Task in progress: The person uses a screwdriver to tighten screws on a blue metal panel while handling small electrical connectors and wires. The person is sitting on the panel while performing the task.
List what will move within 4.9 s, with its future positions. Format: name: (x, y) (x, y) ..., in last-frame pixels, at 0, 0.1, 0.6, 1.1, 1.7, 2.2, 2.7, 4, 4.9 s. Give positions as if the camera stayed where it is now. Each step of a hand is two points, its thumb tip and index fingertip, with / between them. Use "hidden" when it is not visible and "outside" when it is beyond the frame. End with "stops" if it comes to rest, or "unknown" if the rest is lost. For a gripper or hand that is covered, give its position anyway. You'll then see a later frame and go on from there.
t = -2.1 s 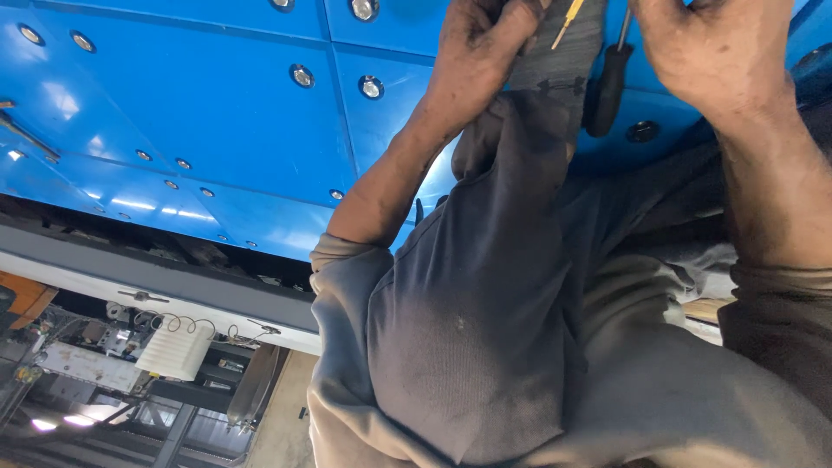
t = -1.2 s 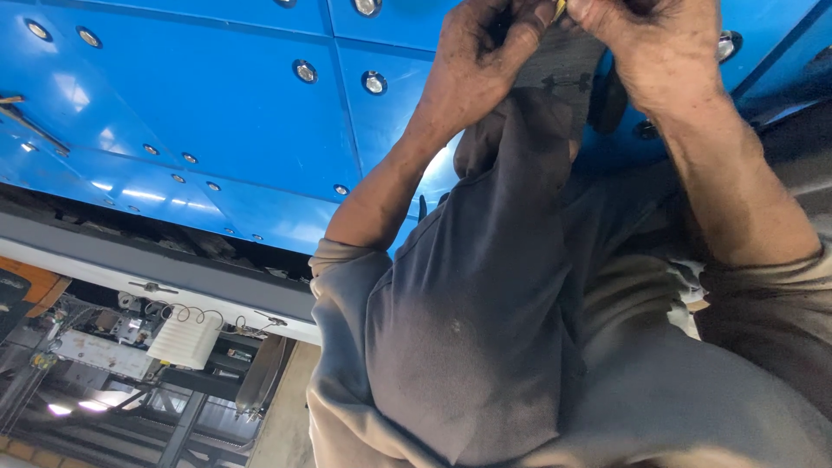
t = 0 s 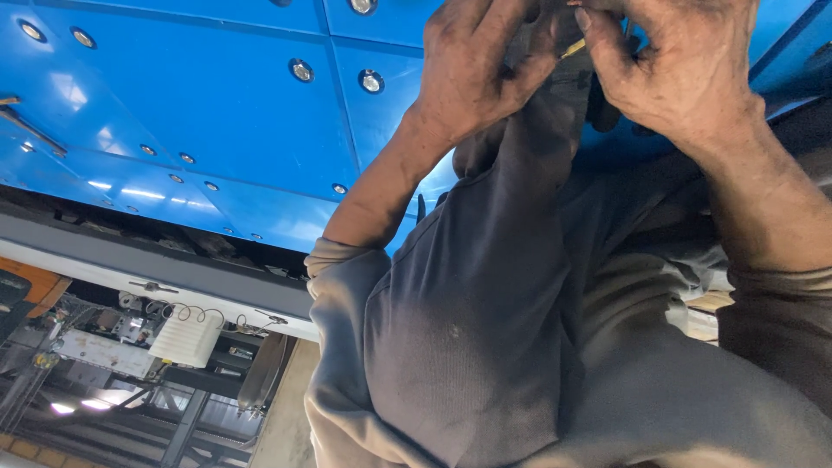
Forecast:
grey cable with yellow pin terminal: (576, 47) (578, 46) (573, 52) (573, 49) (568, 60) (584, 65) (600, 76) (590, 73) (589, 86)
small black connector with brass terminal: hidden hidden hidden hidden hidden hidden (586, 35) (584, 43) (588, 54)
left hand: (554, 37)/outside (559, 38)/outside (573, 25)/outside (552, 24)/(555, 2) (563, 38)/(570, 9) (574, 40)/(580, 4) (581, 51)/(586, 29) (579, 54)/(579, 61) (581, 67)/(583, 71)
right hand: (615, 35)/(608, 27) (614, 32)/(609, 27) (610, 35)/(605, 29) (623, 24)/(613, 18) (614, 33)/(610, 30) (629, 41)/(626, 32) (639, 52)/(636, 51) (634, 51)/(634, 50) (643, 65)/(638, 63)

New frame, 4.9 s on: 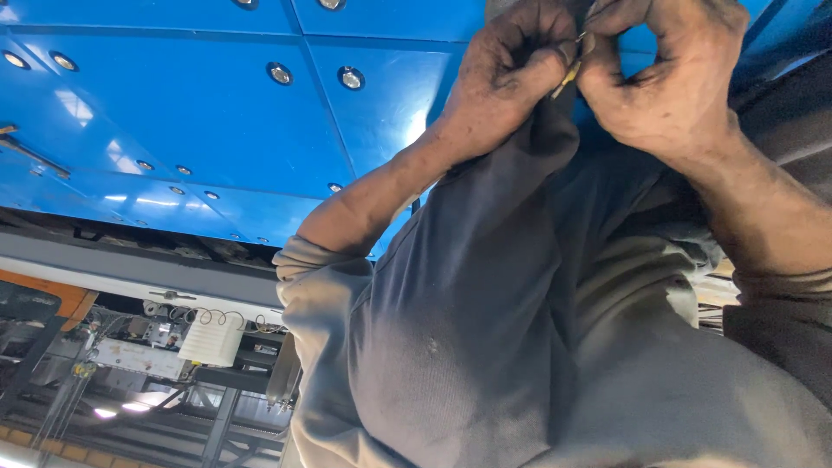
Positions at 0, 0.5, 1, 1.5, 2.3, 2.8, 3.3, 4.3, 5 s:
black-handled screwdriver: (592, 91) (592, 91) (592, 91) (592, 91) (592, 91) (621, 60) (674, 128) (635, 117) (665, 125)
grey cable with yellow pin terminal: (571, 74) (567, 87) (585, 82) (551, 41) hidden hidden hidden hidden hidden
small black connector with brass terminal: (567, 42) (544, 72) hidden hidden hidden hidden hidden hidden hidden
left hand: (560, 56)/(563, 60) (552, 93)/(547, 55) (575, 79)/(571, 36) (540, 21)/outside outside unknown
right hand: (626, 47)/(619, 46) (588, 66)/(596, 56) (613, 46)/(619, 42) (592, 11)/(603, 2) outside (598, 91)/(643, 60) (659, 161)/(661, 129) (656, 167)/(678, 136) (706, 170)/(723, 144)

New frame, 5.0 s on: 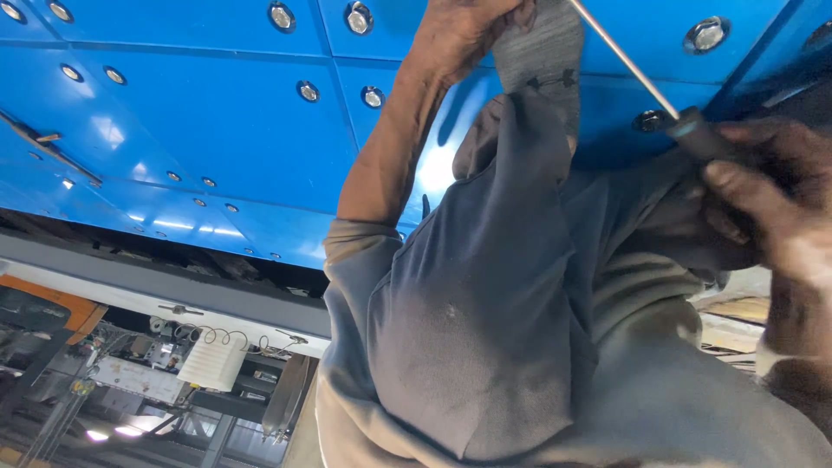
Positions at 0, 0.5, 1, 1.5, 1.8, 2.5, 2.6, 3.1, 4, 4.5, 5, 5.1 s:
black-handled screwdriver: (679, 118) (704, 106) (690, 80) (640, 83) (632, 84) (614, 66) (618, 67) (604, 51) (635, 98) (614, 115) (619, 109) (626, 109)
left hand: outside/(523, 17) (521, 12)/(514, 24) (497, 23)/(516, 9) (515, 22)/(514, 21) (524, 26)/(519, 27) (523, 20)/(519, 30) (525, 21)/(520, 31) (521, 21)/(524, 26) (499, 11)/(499, 23) (496, 9)/(496, 15) (495, 14)/(498, 23) (493, 16)/(497, 21)
right hand: (717, 170)/(732, 146) (734, 162)/(743, 128) (695, 118)/(715, 94) (635, 104)/(649, 73) (622, 92)/(642, 90) (614, 75)/(623, 70) (611, 73)/(625, 69) (608, 59)/(617, 56) (631, 125)/(635, 93) (636, 150)/(636, 115) (644, 140)/(637, 116) (653, 138)/(652, 110)

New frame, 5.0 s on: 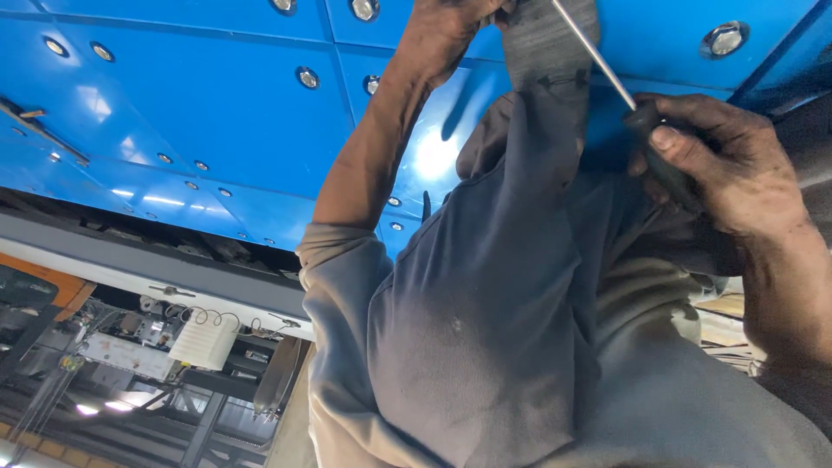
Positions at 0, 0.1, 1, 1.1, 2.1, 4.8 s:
black-handled screwdriver: (634, 108) (640, 108) (649, 79) (622, 59) (613, 31) hidden
right hand: (654, 138)/(647, 113) (663, 137)/(662, 107) (631, 95)/(657, 73) (625, 78)/(626, 77) (617, 39)/(616, 44) unknown

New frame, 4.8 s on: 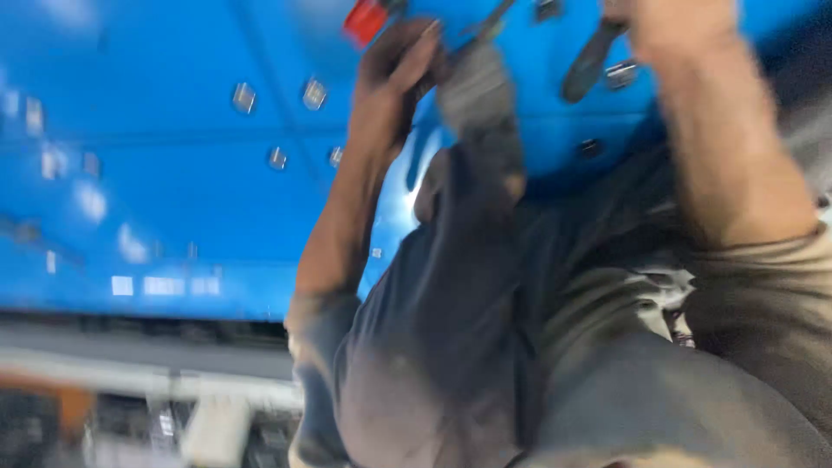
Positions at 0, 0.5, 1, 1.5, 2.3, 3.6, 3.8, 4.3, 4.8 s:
black-handled screwdriver: hidden hidden hidden (594, 113) (624, 56) (599, 116) (594, 121) (583, 123) (584, 121)
small black connector with brass terminal: hidden (407, 65) (403, 81) (395, 48) hidden hidden hidden hidden hidden
left hand: (427, 47)/(435, 37) (394, 46)/(404, 50) (386, 62)/(393, 67) (384, 39)/(392, 24) (403, 67)/(400, 88) unknown

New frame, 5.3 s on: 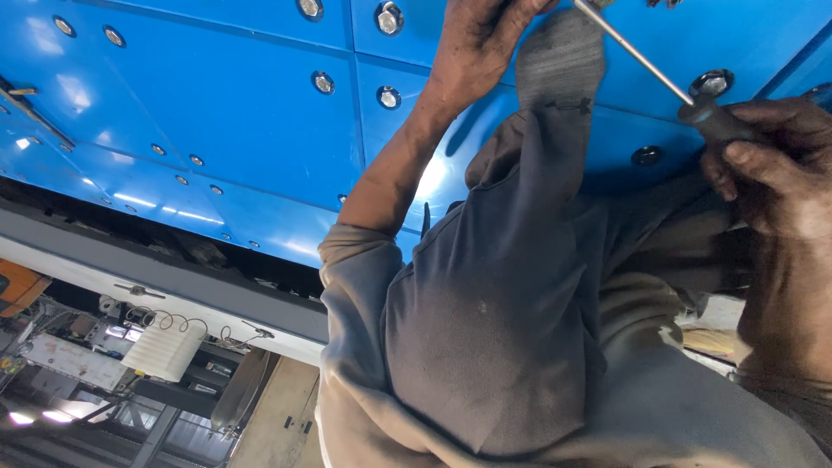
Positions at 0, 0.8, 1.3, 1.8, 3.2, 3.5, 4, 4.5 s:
black-handled screwdriver: (692, 103) (683, 109) (685, 104) (677, 95) (680, 96) (676, 98) (675, 106) (657, 110)
small black connector with brass terminal: hidden (552, 12) (561, 22) (569, 33) (572, 44) (564, 46) (560, 35) (553, 28)
left hand: (536, 12)/(545, 5) (537, 31)/(547, 9) (534, 38)/(556, 15) (544, 50)/(565, 24) (547, 56)/(567, 36) (544, 56)/(564, 36) (546, 52)/(559, 32) (542, 48)/(555, 24)
right hand: (729, 153)/(731, 131) (698, 143)/(718, 109) (671, 125)/(711, 90) (681, 111)/(693, 110) (684, 111)/(702, 116) (682, 114)/(696, 121) (677, 118)/(693, 118) (655, 122)/(670, 115)

